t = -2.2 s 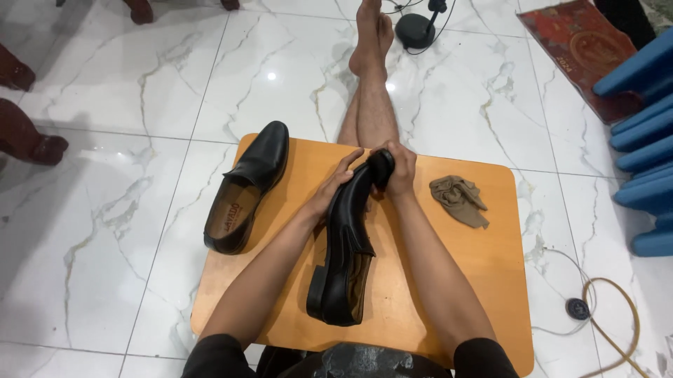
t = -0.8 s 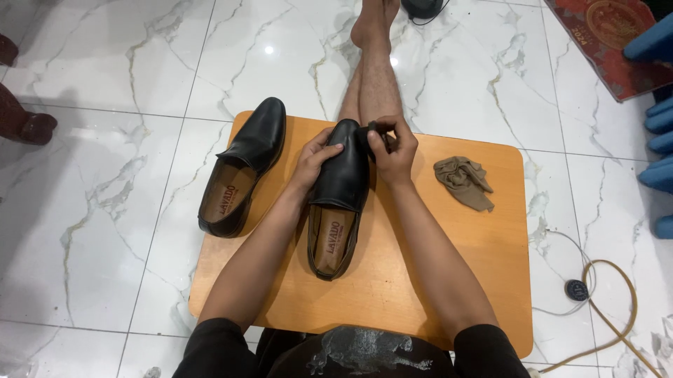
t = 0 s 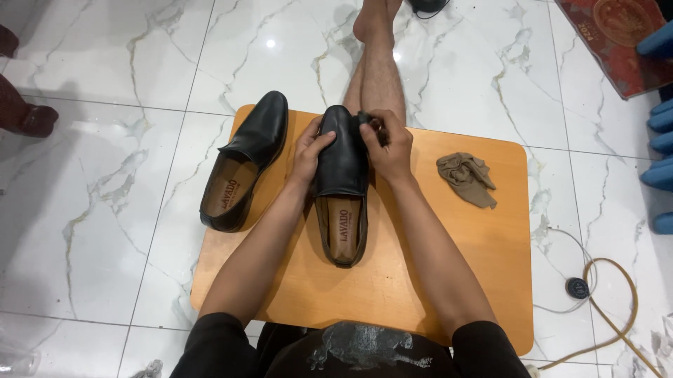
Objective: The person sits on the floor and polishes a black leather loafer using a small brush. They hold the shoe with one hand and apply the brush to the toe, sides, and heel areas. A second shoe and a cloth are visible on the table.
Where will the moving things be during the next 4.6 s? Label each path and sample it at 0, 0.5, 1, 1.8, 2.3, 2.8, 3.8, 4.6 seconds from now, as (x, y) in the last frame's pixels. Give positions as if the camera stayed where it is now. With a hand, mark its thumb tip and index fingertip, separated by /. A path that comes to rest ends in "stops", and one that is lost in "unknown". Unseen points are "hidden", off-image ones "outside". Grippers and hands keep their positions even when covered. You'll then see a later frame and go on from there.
black leather loafer: (342, 185) (342, 179) (346, 187) (347, 197) (346, 197) (347, 191) stops
left hand: (330, 133)/(332, 116) (322, 128)/(321, 109) (335, 133)/(333, 124) (344, 137)/(341, 132) (343, 139)/(341, 133) (336, 134)/(335, 128) stops

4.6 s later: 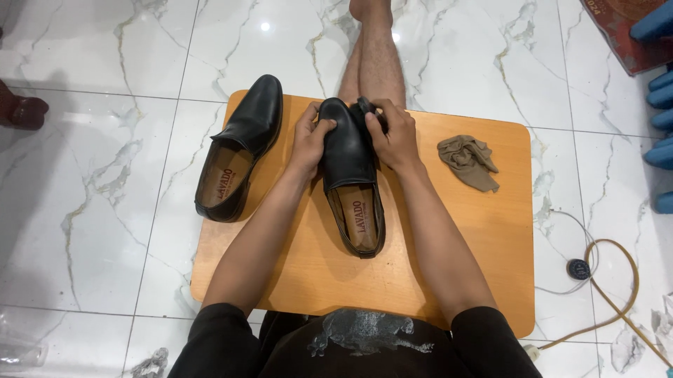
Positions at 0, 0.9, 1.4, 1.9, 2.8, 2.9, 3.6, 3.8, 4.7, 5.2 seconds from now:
black leather loafer: (349, 176) (351, 176) (351, 172) (347, 174) (360, 180) (359, 177) (357, 165) stops
small black shoe brush: (367, 114) (367, 113) (364, 112) (375, 146) (410, 134) (411, 135) (393, 137) (351, 194) (336, 229) (357, 197)
left hand: (332, 119)/(329, 114) (335, 118)/(332, 112) (332, 115)/(328, 110) (330, 115)/(326, 110) (363, 202)/(363, 138) (347, 178)/(356, 132) (340, 147)/(347, 141) (342, 143)/(350, 143) (341, 139)/(350, 143) (344, 152)/(350, 143)
right hand: (367, 114)/(369, 105) (367, 116)/(369, 105) (368, 111)/(365, 109) (377, 142)/(379, 131) (431, 128)/(409, 122) (433, 130)/(410, 124) (387, 158)/(386, 117) (332, 217)/(334, 181) (320, 246)/(324, 219) (333, 210)/(345, 181)

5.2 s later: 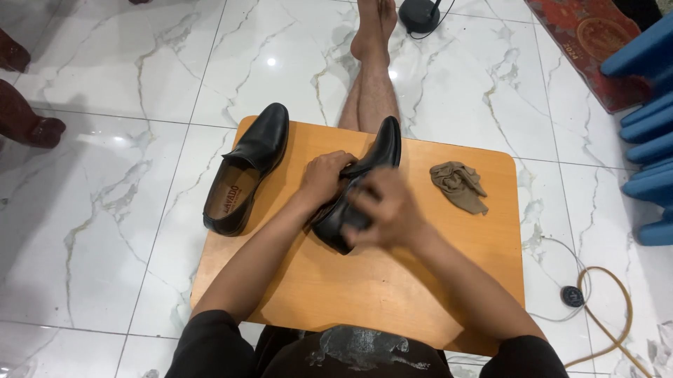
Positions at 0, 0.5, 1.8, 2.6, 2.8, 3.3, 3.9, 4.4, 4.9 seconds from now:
black leather loafer: (359, 183) (357, 186) (363, 184) (366, 187) (367, 194) stops
small black shoe brush: (360, 211) (361, 197) (325, 245) (347, 216) (391, 166) (365, 192) (386, 169) (371, 183) (390, 168)
left hand: (348, 173)/(354, 165) (343, 179)/(354, 168) (349, 166)/(359, 166) (351, 182)/(354, 167) (349, 182)/(356, 165) (348, 184)/(351, 174) (348, 184)/(346, 179) stops
right hand: (338, 223)/(349, 196) (340, 206)/(354, 179) (306, 260)/(315, 229) (329, 222)/(349, 196) (379, 168)/(400, 151) (354, 204)/(371, 178) (376, 177)/(397, 155) (361, 202)/(377, 176) (379, 178)/(401, 159)

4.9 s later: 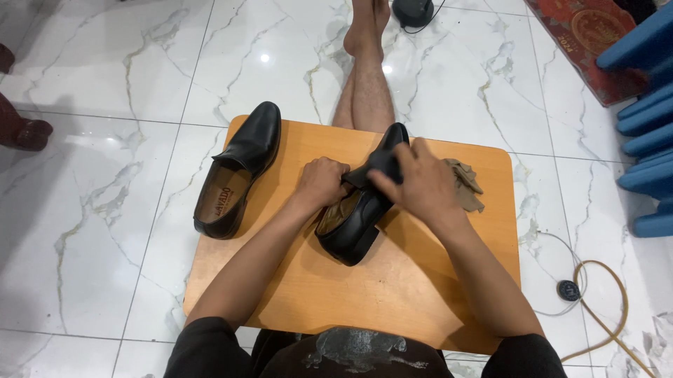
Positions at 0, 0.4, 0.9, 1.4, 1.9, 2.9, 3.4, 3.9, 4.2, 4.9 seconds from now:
black leather loafer: (363, 197) (370, 191) (371, 183) (349, 213) (343, 227) (346, 222) (341, 225) stops
small black shoe brush: (386, 167) (413, 152) (394, 158) (372, 176) (361, 195) hidden hidden (325, 290) hidden hidden
left hand: (342, 184)/(342, 182) (346, 178)/(349, 176) (356, 158)/(355, 138) (355, 165)/(374, 138) (356, 164)/(375, 161) (357, 181)/(371, 149) (359, 180)/(369, 149) (363, 176)/(371, 147) (363, 178)/(372, 149) (352, 174)/(366, 144)
right hand: (375, 177)/(397, 158) (416, 140)/(418, 141) (410, 143)/(392, 152) (359, 190)/(363, 153) (345, 204)/(341, 188) (315, 297)/(313, 285) (335, 244)/(342, 230) (326, 289)/(321, 274) (334, 272)/(331, 259) (335, 278)/(334, 262)

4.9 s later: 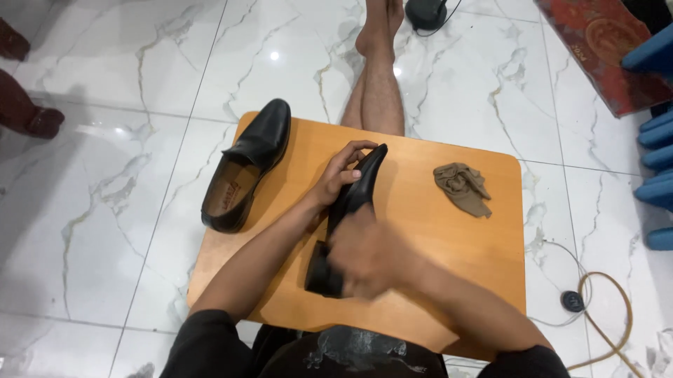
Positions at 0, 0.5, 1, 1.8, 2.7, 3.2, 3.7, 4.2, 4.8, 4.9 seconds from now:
small black shoe brush: hidden hidden (382, 198) (373, 186) (373, 158) (369, 161) (387, 147) (394, 144) stops
left hand: (359, 173)/(374, 144) (360, 174)/(373, 145) (358, 172)/(370, 142) (339, 166)/(360, 138) (333, 162)/(357, 141) (333, 158)/(355, 140) (351, 165)/(364, 139) stops
right hand: (341, 275)/(340, 260) (333, 290)/(339, 258) (363, 211)/(381, 181) (372, 197)/(380, 187) (371, 173)/(383, 143) (366, 177)/(383, 137) (378, 163)/(397, 132) (388, 158)/(406, 131) stops

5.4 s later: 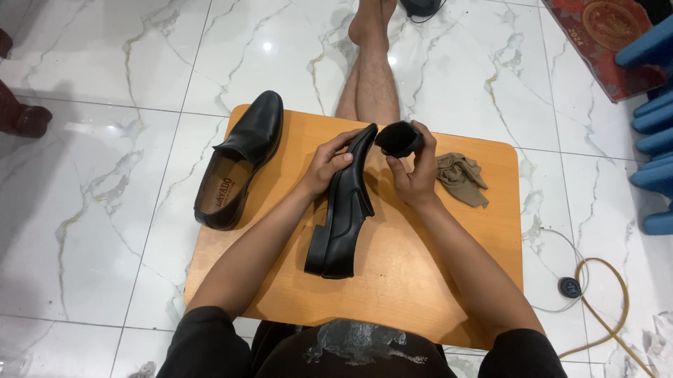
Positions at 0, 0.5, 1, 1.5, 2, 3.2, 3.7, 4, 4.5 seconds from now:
small black shoe brush: (399, 139) (383, 143) (383, 148) (382, 149) (373, 154) (370, 160) (378, 157) stops
left hand: (352, 155)/(365, 129) (351, 154)/(364, 128) (349, 153)/(361, 126) (346, 152)/(356, 125) stops
right hand: (390, 155)/(414, 120) (373, 160)/(391, 128) (374, 164)/(393, 127) (371, 168)/(391, 128) (365, 172)/(378, 136) (364, 179)/(373, 138) (368, 178)/(382, 138) (363, 177)/(377, 138) (365, 172)/(384, 136)

